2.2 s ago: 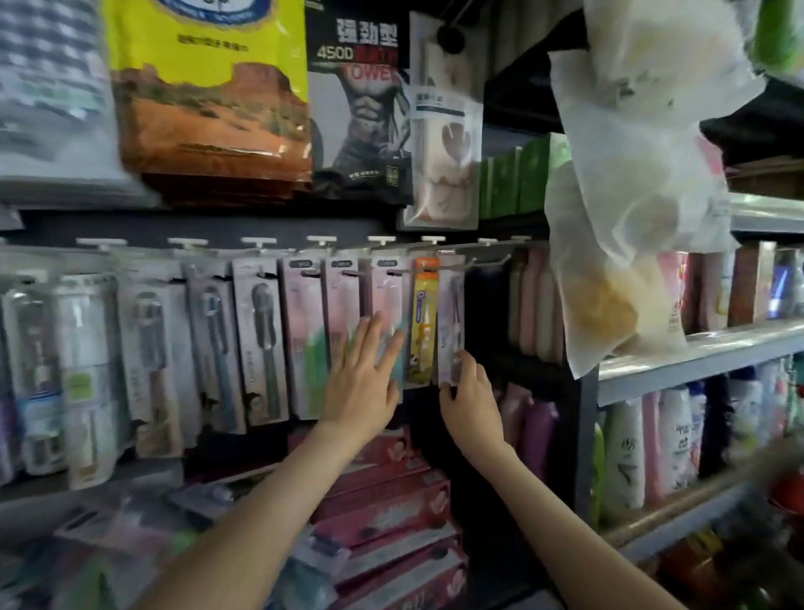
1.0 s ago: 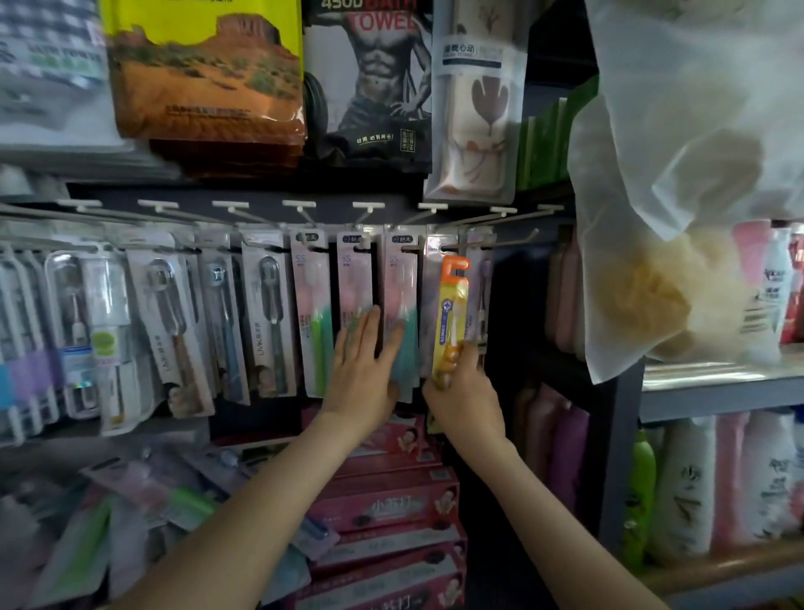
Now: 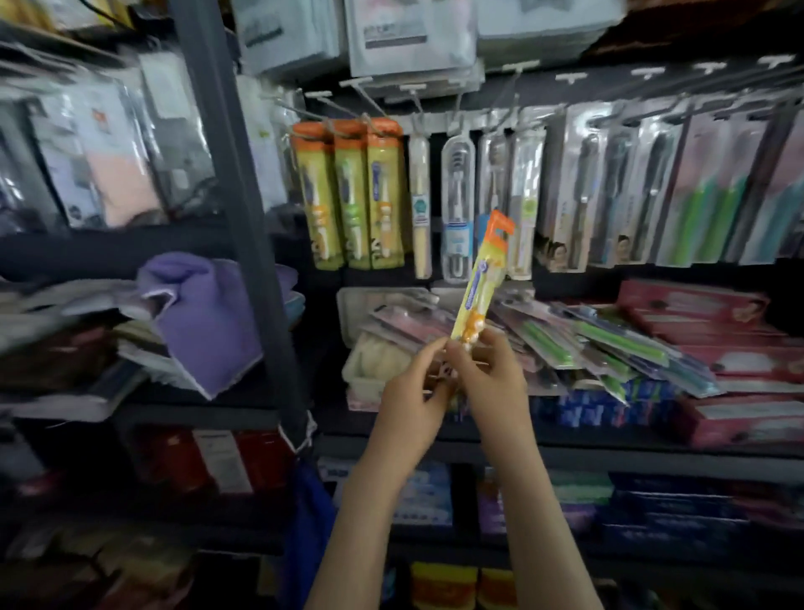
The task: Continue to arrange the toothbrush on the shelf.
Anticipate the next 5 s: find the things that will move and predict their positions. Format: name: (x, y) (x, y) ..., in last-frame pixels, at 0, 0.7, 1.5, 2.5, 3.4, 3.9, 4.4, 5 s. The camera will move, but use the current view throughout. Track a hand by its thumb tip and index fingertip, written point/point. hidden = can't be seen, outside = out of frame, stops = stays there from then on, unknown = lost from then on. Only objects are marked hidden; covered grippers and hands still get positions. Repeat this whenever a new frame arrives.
yellow children's toothbrush pack: (480, 289) (336, 212) (315, 190) (315, 204) stops
green toothbrush in pink pack: (616, 340) (616, 340) (616, 340) (616, 340) (605, 329) (760, 302) outside outside
left hand: (448, 372)/(456, 336) (292, 263)/(306, 251) (289, 257)/(303, 249) (511, 322)/(506, 293) (619, 343)/(606, 349) (763, 333)/(775, 336) outside (803, 257)/(788, 236)
right hand: (446, 340)/(454, 328) (332, 253)/(347, 237) (313, 224)/(323, 217) (607, 334)/(620, 314) (631, 377)/(643, 352) (760, 370)/(776, 354) outside outside

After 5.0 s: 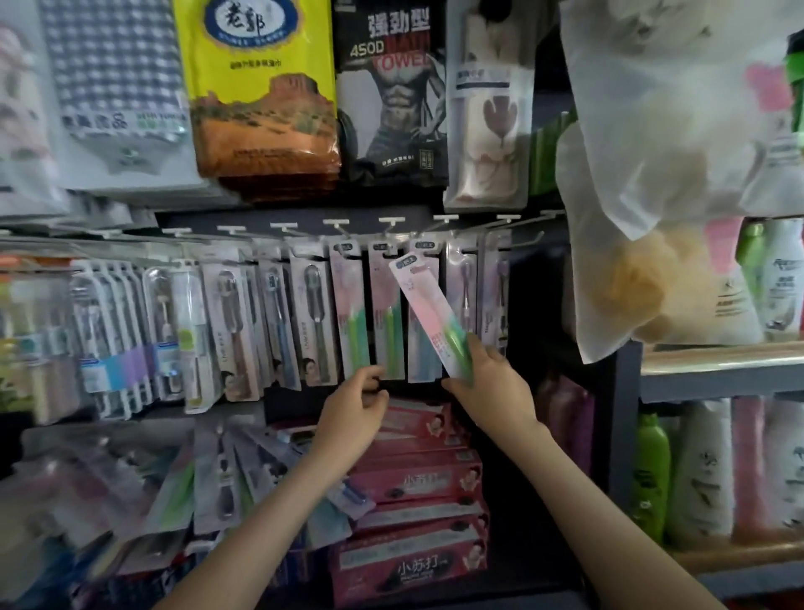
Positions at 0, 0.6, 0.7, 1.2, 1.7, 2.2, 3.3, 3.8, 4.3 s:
dark blue toothbrush in pale pack: (320, 475) (320, 475) (320, 475) (293, 458) (275, 472) (241, 472) (481, 314) (480, 301) (468, 306)
left hand: (388, 385)/(388, 364) (354, 386)/(358, 372) (347, 388)/(349, 373) (276, 489)/(288, 456) (268, 498)/(272, 481) (257, 497)/(234, 498) (396, 347)/(397, 304) (411, 351)/(408, 306) (301, 473)/(305, 447)
right hand: (445, 379)/(471, 331) (418, 353)/(460, 321) (413, 355)/(456, 323) (314, 493)/(336, 470) (316, 511)/(338, 464) (279, 546)/(302, 478) (481, 378)/(505, 320) (470, 346)/(495, 299) (336, 462)/(357, 430)

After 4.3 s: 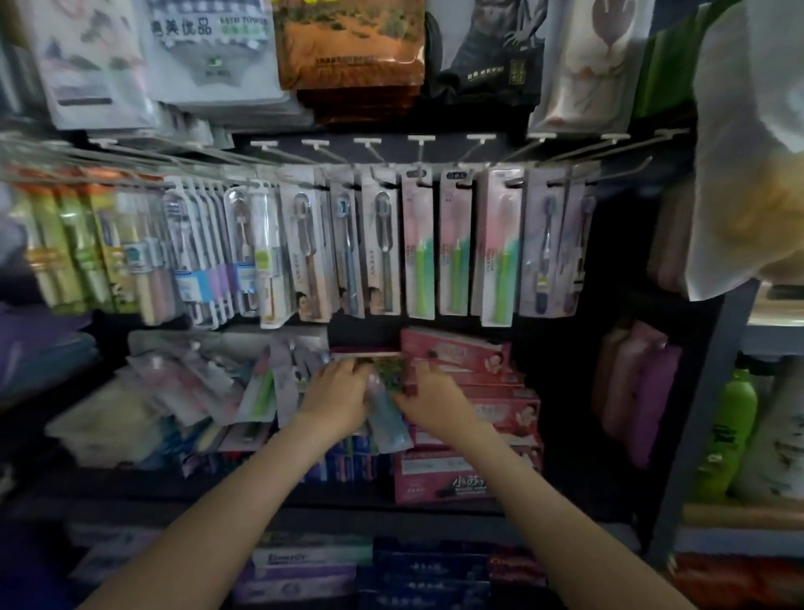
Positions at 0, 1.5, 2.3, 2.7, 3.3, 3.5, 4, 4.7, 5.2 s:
teal toothbrush in pink pack: (386, 413) (398, 376) (418, 242) (424, 237) (415, 239) stops
dark blue toothbrush in pale pack: hidden (309, 381) (309, 381) (309, 381) (309, 381) (288, 375) (312, 381) (342, 357) (567, 287)
left hand: (368, 391)/(371, 369) (402, 397)/(399, 380) (370, 299)/(364, 267) (345, 296)/(341, 268) (295, 376)/(306, 372) (286, 386)/(296, 374) (295, 399)/(292, 380) (288, 382)/(281, 352) (450, 290)/(458, 241)
right hand: (402, 384)/(421, 358) (396, 432)/(420, 389) (423, 291)/(445, 233) (416, 284)/(444, 232) (322, 396)/(342, 392) (321, 405)/(351, 392) (347, 433)/(380, 402) (354, 418)/(397, 372) (552, 360)/(596, 296)

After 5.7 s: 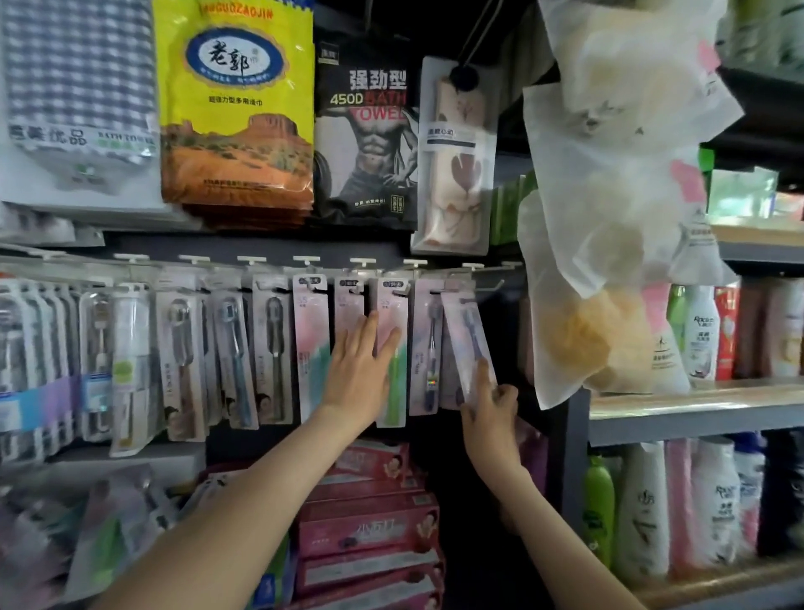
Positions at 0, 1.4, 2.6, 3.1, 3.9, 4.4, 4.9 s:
dark blue toothbrush in pale pack: (470, 352) (445, 344) (430, 346) stops
gray toothbrush in pale pack: hidden hidden (174, 520) (216, 528) (327, 538) (461, 420) (463, 349)
green toothbrush in pink pack: hidden hidden (152, 536) (184, 562) (285, 590) (329, 447) (369, 396)
left hand: (384, 363)/(397, 313) (328, 371)/(339, 315) outside/(57, 549) outside/(112, 576) outside/(298, 581) (350, 473)/(336, 436) (389, 418)/(378, 397)
right hand: (472, 408)/(486, 359) (426, 395)/(460, 353) (166, 564)/(222, 529) (225, 577)/(222, 572) outside/(321, 604) (432, 468)/(463, 461) (453, 399)/(482, 375)

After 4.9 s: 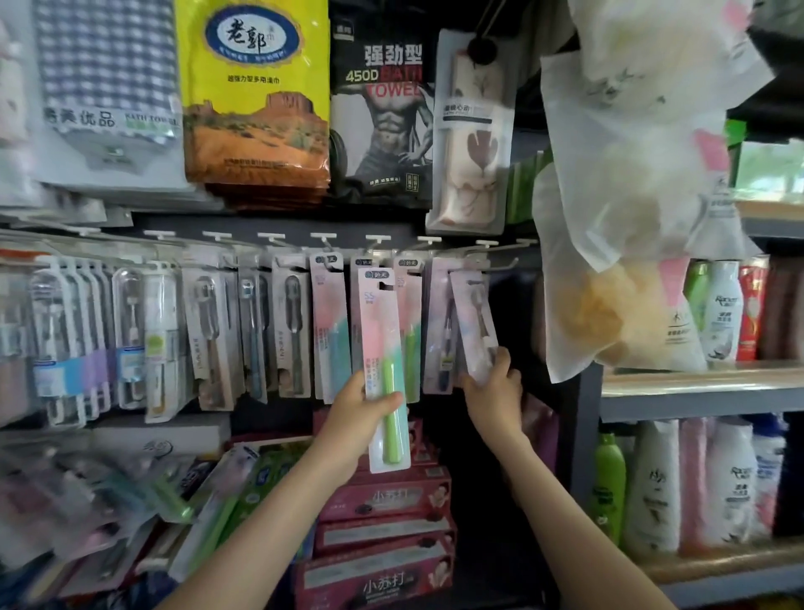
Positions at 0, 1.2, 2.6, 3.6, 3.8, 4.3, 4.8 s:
green toothbrush in pink pack: (383, 367) (393, 371) (335, 314) (316, 334) stops
green toothbrush in pink pack: (214, 513) (214, 513) (214, 513) (227, 494) (223, 485) (200, 505) (247, 408)
left hand: (402, 390)/(392, 370) (406, 401)/(395, 381) (219, 433)/(222, 406) (83, 548)/(113, 518) (140, 535)/(162, 530) (206, 535)/(229, 513) (233, 445)/(251, 431)
right hand: (466, 375)/(495, 352) (393, 381)/(409, 371) (319, 367)/(361, 328) (239, 527)/(249, 499) (237, 536)/(251, 492) (170, 603)/(207, 532) (239, 428)/(263, 412)

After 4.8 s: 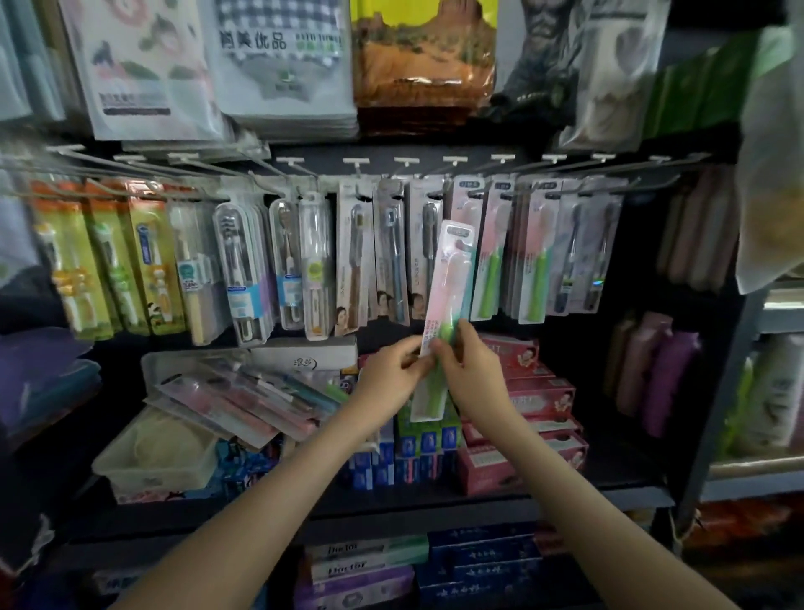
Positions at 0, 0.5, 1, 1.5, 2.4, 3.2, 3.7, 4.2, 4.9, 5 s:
green toothbrush in pink pack: (443, 321) (511, 245) (507, 253) (502, 246) (502, 246) (502, 246) (502, 246) hidden hidden hidden
green toothbrush in pink pack: (320, 387) (320, 387) (320, 387) (320, 387) (328, 396) (491, 285) (525, 255) (502, 252) stops
left hand: (438, 352)/(446, 341) (447, 290)/(445, 275) (441, 308)/(443, 297) (313, 404)/(324, 388) (341, 397)/(348, 394) (463, 321)/(454, 306) (455, 311)/(440, 290) (347, 392)/(347, 370) (312, 429)/(322, 409) (336, 417)/(343, 410)
right hand: (435, 338)/(444, 326) (528, 275)/(537, 241) (519, 272)/(525, 251) (350, 392)/(375, 363) (343, 470)/(358, 408) (489, 333)/(527, 276) (516, 288)/(555, 251) (416, 361)/(443, 314) (391, 419)/(391, 427) (399, 422)/(393, 424)

